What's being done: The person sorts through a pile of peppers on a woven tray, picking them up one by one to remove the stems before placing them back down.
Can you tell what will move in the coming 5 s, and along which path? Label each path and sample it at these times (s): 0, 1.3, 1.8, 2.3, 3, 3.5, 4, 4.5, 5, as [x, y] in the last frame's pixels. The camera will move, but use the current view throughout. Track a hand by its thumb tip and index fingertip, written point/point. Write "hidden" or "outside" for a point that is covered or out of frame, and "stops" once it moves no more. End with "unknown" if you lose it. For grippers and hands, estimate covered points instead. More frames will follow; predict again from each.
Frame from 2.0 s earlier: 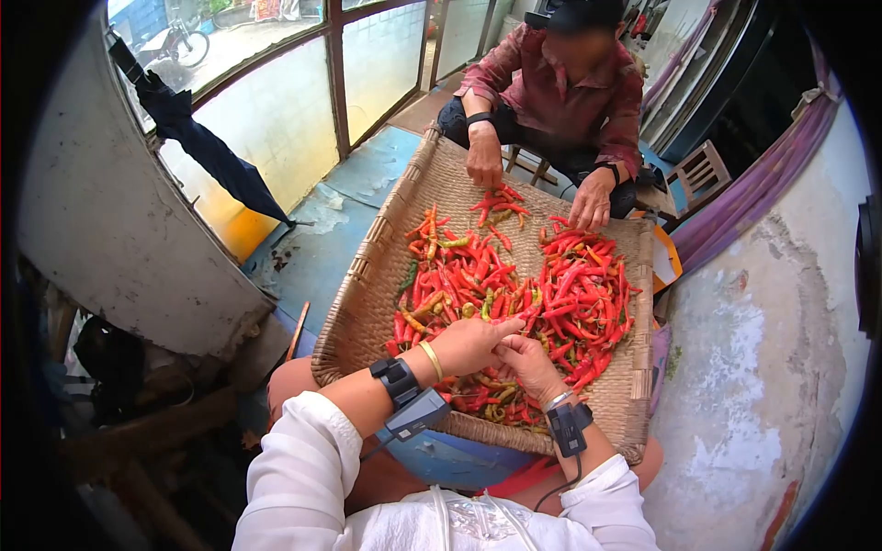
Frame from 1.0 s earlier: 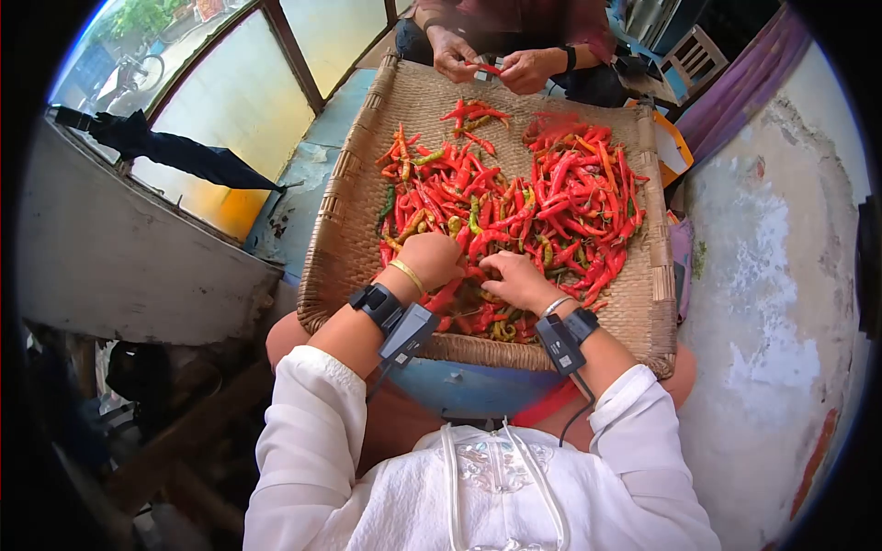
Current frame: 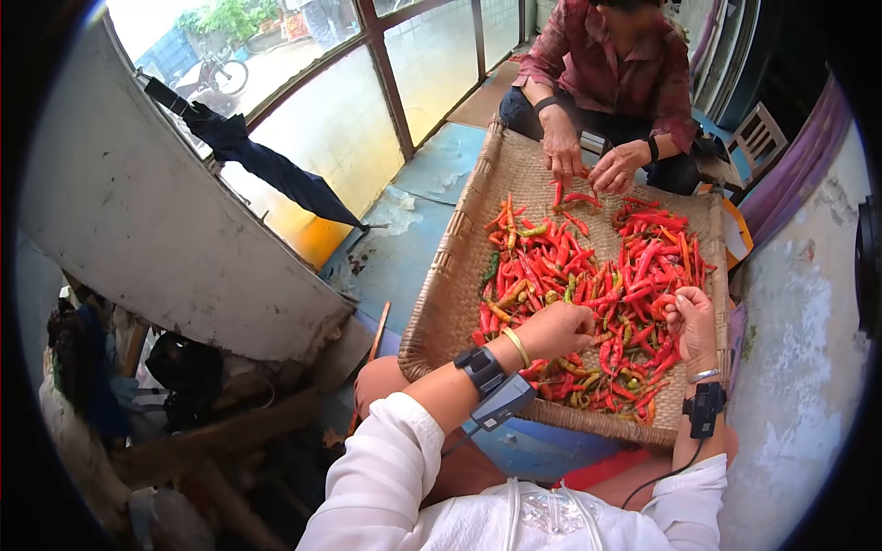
long red pepper: hidden hidden hidden hidden [594, 335] [629, 296] hidden hidden hidden
left hand: [588, 341]/[584, 332] [591, 299]/[588, 305] [549, 323]/[542, 311] [544, 356]/[544, 347] [585, 334]/[579, 328] [572, 333]/[563, 327] [544, 323]/[542, 320] [546, 365]/[547, 354] [545, 364]/[547, 357]
right hand: [680, 295]/[679, 292] [639, 311]/[635, 308] [636, 304]/[614, 303] [565, 367]/[558, 349] [595, 331]/[590, 331] [672, 296]/[666, 297] [600, 326]/[595, 319] [565, 368]/[561, 347] [558, 364]/[557, 356]

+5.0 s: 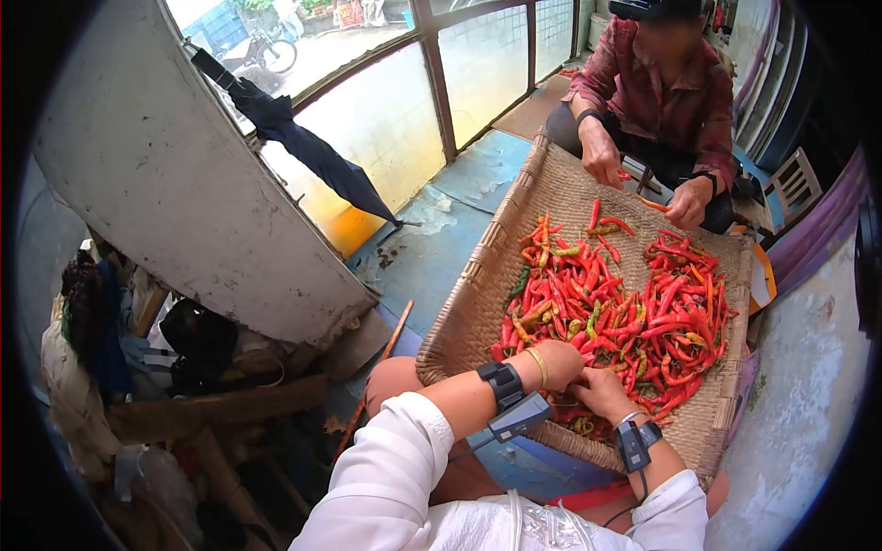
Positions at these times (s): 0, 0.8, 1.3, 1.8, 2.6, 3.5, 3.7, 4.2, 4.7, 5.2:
wrinkled yellow-green pepper: hidden [614, 361] [632, 357] [701, 318] stops
slender red pepper: hidden hidden hidden hidden [619, 357] [590, 364] [595, 373] [705, 298] hidden hidden
left hand: [558, 386]/[561, 380] [595, 375]/[590, 365] [594, 379]/[591, 371] [564, 359]/[559, 351] [584, 374]/[581, 363] [581, 392]/[588, 375] [589, 402]/[602, 389] [574, 377]/[574, 368] [547, 405]/[547, 388] [597, 374]/[596, 362]
right hand: [570, 388]/[571, 381] [606, 366]/[608, 354] [665, 338]/[664, 339] [665, 335]/[657, 330] [632, 364]/[636, 360] [605, 350]/[596, 355] [601, 358]/[596, 362] [714, 320]/[711, 310] [625, 337]/[627, 318] [605, 365]/[608, 366]

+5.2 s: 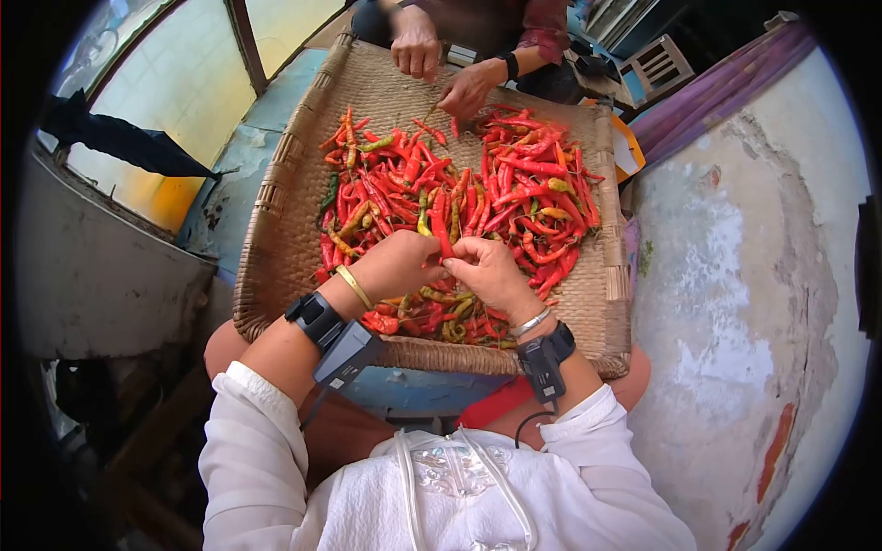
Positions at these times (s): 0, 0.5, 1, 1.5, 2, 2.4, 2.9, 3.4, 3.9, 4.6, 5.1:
light green pepper: hidden hidden [442, 244] [468, 233] [474, 168] stops
tapered red pepper: hidden hidden hidden hidden hidden hidden [438, 219] [463, 199] hidden hidden hidden
olive-orange pepper: hidden hidden hidden hidden hidden hidden hidden hidden hidden [445, 219] [448, 237]
left hand: [441, 273]/[437, 260] [399, 306]/[395, 297] [424, 261]/[429, 244] [416, 281]/[404, 273] [408, 319]/[396, 303] [410, 307]/[405, 299] [411, 265]/[401, 251] [401, 250]/[394, 221] [364, 224]/[385, 198] [429, 224]/[424, 206] [428, 214]/[432, 207]
right hand: [447, 261]/[453, 261] [522, 178]/[519, 170] [446, 254]/[448, 246] [495, 230]/[484, 236] [439, 234]/[441, 207] [441, 250]/[442, 232] [436, 244]/[438, 231] [473, 228]/[473, 223] [457, 241]/[455, 237] [449, 243]/[445, 231] [451, 248]/[442, 238]

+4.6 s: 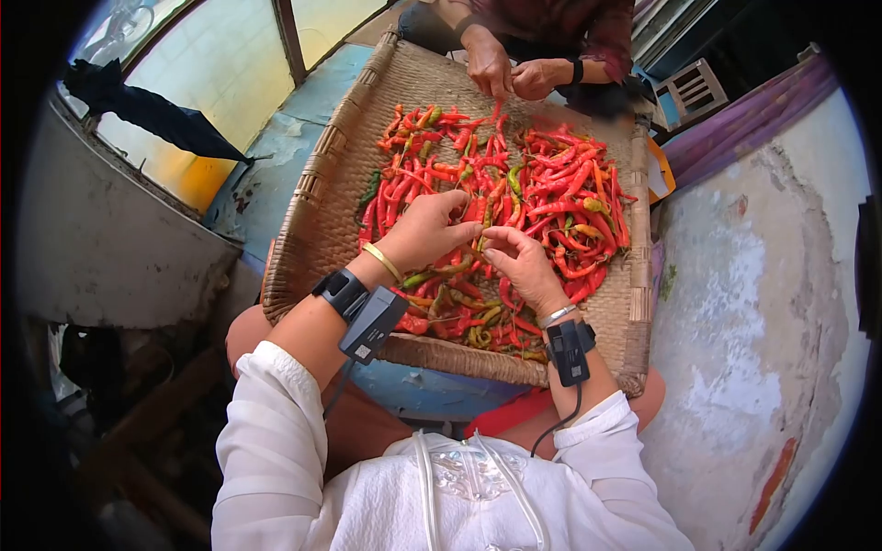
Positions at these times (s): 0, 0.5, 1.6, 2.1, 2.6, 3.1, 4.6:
olive-orange pepper: [485, 227] [486, 245] hidden hidden hidden hidden hidden
small red pepper: hidden hidden [479, 239] [500, 273] hidden hidden hidden
left hand: [470, 230]/[466, 213] [470, 221]/[474, 214] [479, 243]/[473, 239] [475, 225]/[476, 217] [474, 230]/[471, 239] [468, 219]/[468, 224] [467, 285]/[466, 278]
right hand: [487, 251]/[484, 239] [489, 257]/[480, 246] [476, 248]/[464, 237] [495, 255]/[491, 264] [485, 246]/[474, 240] [491, 251]/[480, 261] [528, 238]/[527, 243]

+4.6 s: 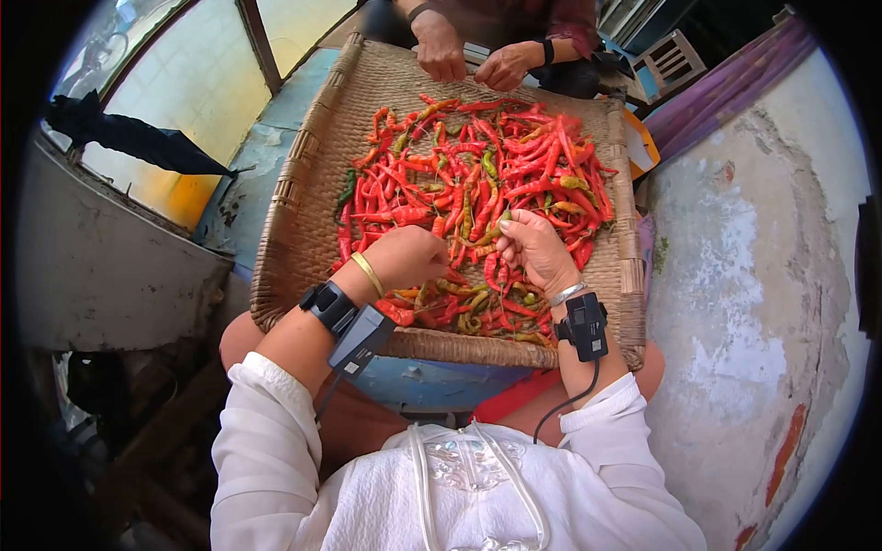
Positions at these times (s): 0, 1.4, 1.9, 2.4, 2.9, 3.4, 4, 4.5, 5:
short orange pepper: hidden hidden hidden [471, 271] [466, 154] hidden hidden hidden hidden
bright red pepper: hidden hidden hidden hidden hidden [507, 251] [522, 239] [482, 146] hidden
left hand: [447, 272]/[446, 266] [425, 258]/[420, 252] [455, 254]/[460, 239] [459, 290]/[451, 282] [465, 168]/[457, 176] [503, 249]/[502, 240] [513, 255]/[512, 245] [470, 160]/[477, 157] [508, 248]/[511, 240]
right hand: [504, 220]/[503, 225] [473, 296]/[473, 289] [478, 286]/[479, 284] [522, 252]/[521, 262] [520, 291]/[523, 283] [511, 272]/[522, 268] [544, 240]/[538, 247] [545, 237]/[548, 234] [519, 247]/[520, 231]

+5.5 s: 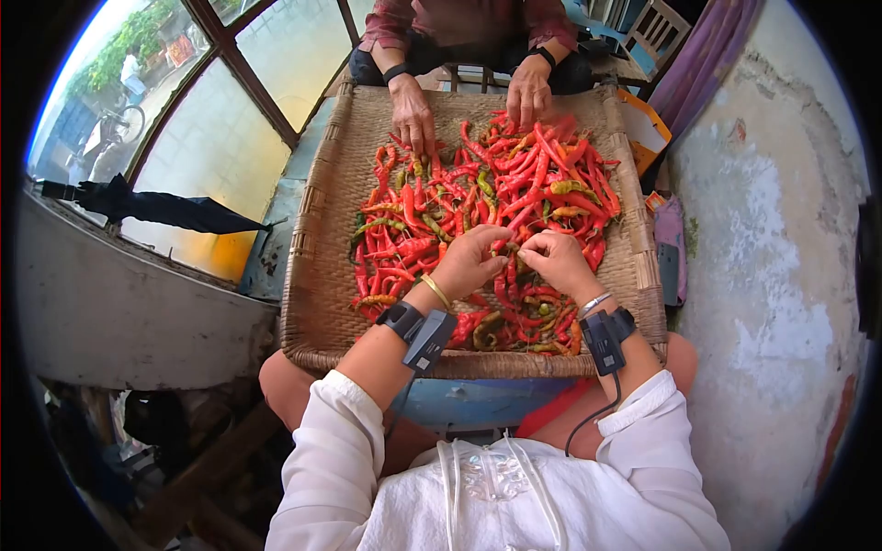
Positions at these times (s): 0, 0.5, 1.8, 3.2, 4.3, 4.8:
straight red pepper: hidden hidden hidden hidden [447, 211] [420, 169]
left hand: [503, 258]/[510, 242] [494, 250]/[491, 259] [442, 190]/[454, 187] [518, 259]/[521, 263] [431, 225]/[431, 211] [451, 199]/[442, 175]
right hand: [521, 255]/[526, 250] [561, 223]/[548, 228] [566, 259]/[572, 249] [532, 258]/[535, 251] [521, 263]/[517, 263] [531, 249]/[520, 232]

